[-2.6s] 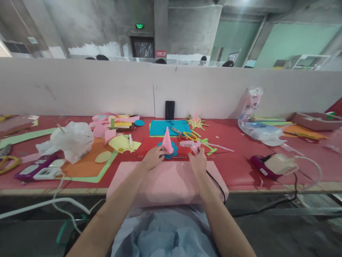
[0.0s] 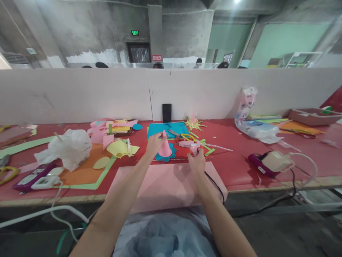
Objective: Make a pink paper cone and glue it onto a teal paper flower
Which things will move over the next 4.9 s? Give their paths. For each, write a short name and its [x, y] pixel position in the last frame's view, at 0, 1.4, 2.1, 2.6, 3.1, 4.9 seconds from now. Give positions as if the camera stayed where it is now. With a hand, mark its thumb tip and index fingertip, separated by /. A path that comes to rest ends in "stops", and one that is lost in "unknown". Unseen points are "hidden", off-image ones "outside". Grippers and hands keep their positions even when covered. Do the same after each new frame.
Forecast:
left hand: [167, 136]/[167, 135] [168, 164]/[167, 158] [162, 155]/[163, 156] [151, 145]/[156, 143] [145, 151]/[145, 145] [125, 180]/[125, 167]

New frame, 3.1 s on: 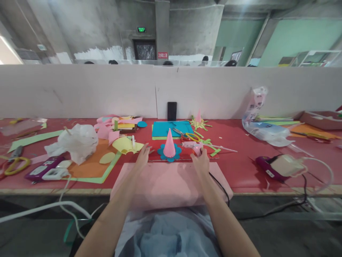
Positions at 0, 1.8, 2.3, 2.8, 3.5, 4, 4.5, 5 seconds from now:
pink hot glue gun: [194, 146] [194, 146] [193, 147] [194, 146] [192, 146] [185, 147] stops
left hand: [150, 148]/[149, 142] [130, 175]/[130, 163] [126, 177]/[125, 168] [138, 176]/[139, 168] [173, 175]/[173, 162] [168, 167]/[168, 159] [161, 152]/[164, 150] [161, 144]/[165, 142]
right hand: [193, 153]/[199, 148] [192, 153]/[198, 149] [192, 154]/[198, 149] [192, 153]/[198, 149] [191, 153]/[197, 148] [185, 154]/[190, 149] stops

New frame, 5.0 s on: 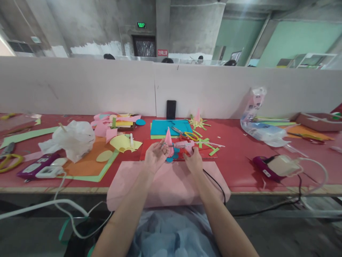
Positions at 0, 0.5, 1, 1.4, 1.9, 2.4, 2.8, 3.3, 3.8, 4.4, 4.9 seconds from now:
pink paper cone on teal paper flower: [169, 146] [169, 146] [169, 147] [166, 140] [155, 132] [161, 126] [170, 145] [171, 148] [172, 146] [172, 146] [165, 137]
pink hot glue gun: [186, 146] [189, 145] [192, 144] [192, 144] [192, 144] [195, 143] [195, 143] [194, 143] [194, 143] [199, 143] [199, 143]
left hand: [160, 143]/[164, 140] [157, 135]/[158, 133] [172, 142]/[168, 135] [168, 136]/[167, 126] [157, 128]/[154, 120] [161, 122]/[157, 112] [173, 140]/[170, 130] [172, 163]/[170, 157] [169, 159]/[170, 155] [175, 144]/[172, 132] [168, 135]/[163, 124]
right hand: [185, 153]/[190, 148] [187, 153]/[191, 148] [189, 151]/[196, 147] [190, 151]/[196, 146] [190, 151]/[196, 147] [192, 150]/[199, 146] [191, 149]/[198, 146] [191, 149]/[198, 146] [190, 150]/[197, 146] [194, 148]/[201, 146] [194, 148]/[201, 147]

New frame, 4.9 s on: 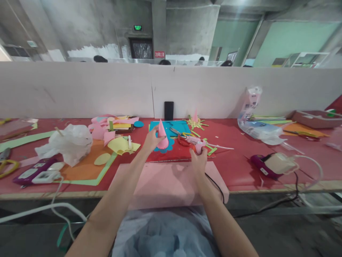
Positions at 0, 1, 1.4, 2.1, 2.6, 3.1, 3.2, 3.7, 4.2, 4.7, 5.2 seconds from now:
pink hot glue gun: [196, 143] [195, 143] [195, 143] [194, 143] [191, 144] [179, 148] [179, 147] stops
left hand: [165, 136]/[160, 125] [165, 158]/[165, 152] [165, 158]/[164, 151] [159, 156]/[163, 152] [159, 151]/[160, 151] stops
right hand: [192, 148]/[199, 147] [190, 149]/[197, 147] [190, 149]/[197, 147] [190, 149]/[196, 147] [188, 150]/[194, 147] [182, 155]/[186, 149] [182, 155]/[186, 149] [181, 154]/[182, 149] stops

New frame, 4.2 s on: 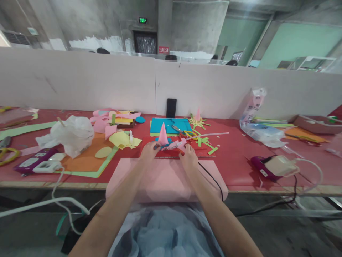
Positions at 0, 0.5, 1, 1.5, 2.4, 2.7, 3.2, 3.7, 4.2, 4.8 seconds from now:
pink hot glue gun: [177, 145] [177, 145] [177, 145] [178, 145] [180, 145] [183, 144] [192, 144] stops
left hand: [160, 148]/[161, 147] [160, 148]/[161, 147] [160, 148]/[161, 147] [160, 148]/[161, 147] [160, 148]/[162, 147] [162, 150]/[163, 149] [163, 150]/[165, 150] [163, 150]/[168, 147] stops
right hand: [182, 152]/[183, 147] [182, 153]/[183, 147] [183, 153]/[183, 146] [183, 153]/[184, 147] [187, 153]/[187, 146] [188, 152]/[189, 147] [193, 151]/[198, 146] stops

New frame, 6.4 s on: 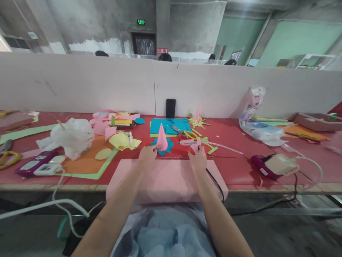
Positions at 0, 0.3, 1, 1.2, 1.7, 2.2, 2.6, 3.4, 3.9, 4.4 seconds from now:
left hand: [154, 149]/[160, 148] [155, 137]/[156, 133] [162, 127]/[160, 126] [165, 129]/[165, 127] [156, 138]/[157, 135] [163, 156]/[163, 151] [163, 157]/[163, 152] [150, 148]/[155, 144] [145, 150]/[151, 150] [146, 149]/[154, 150]

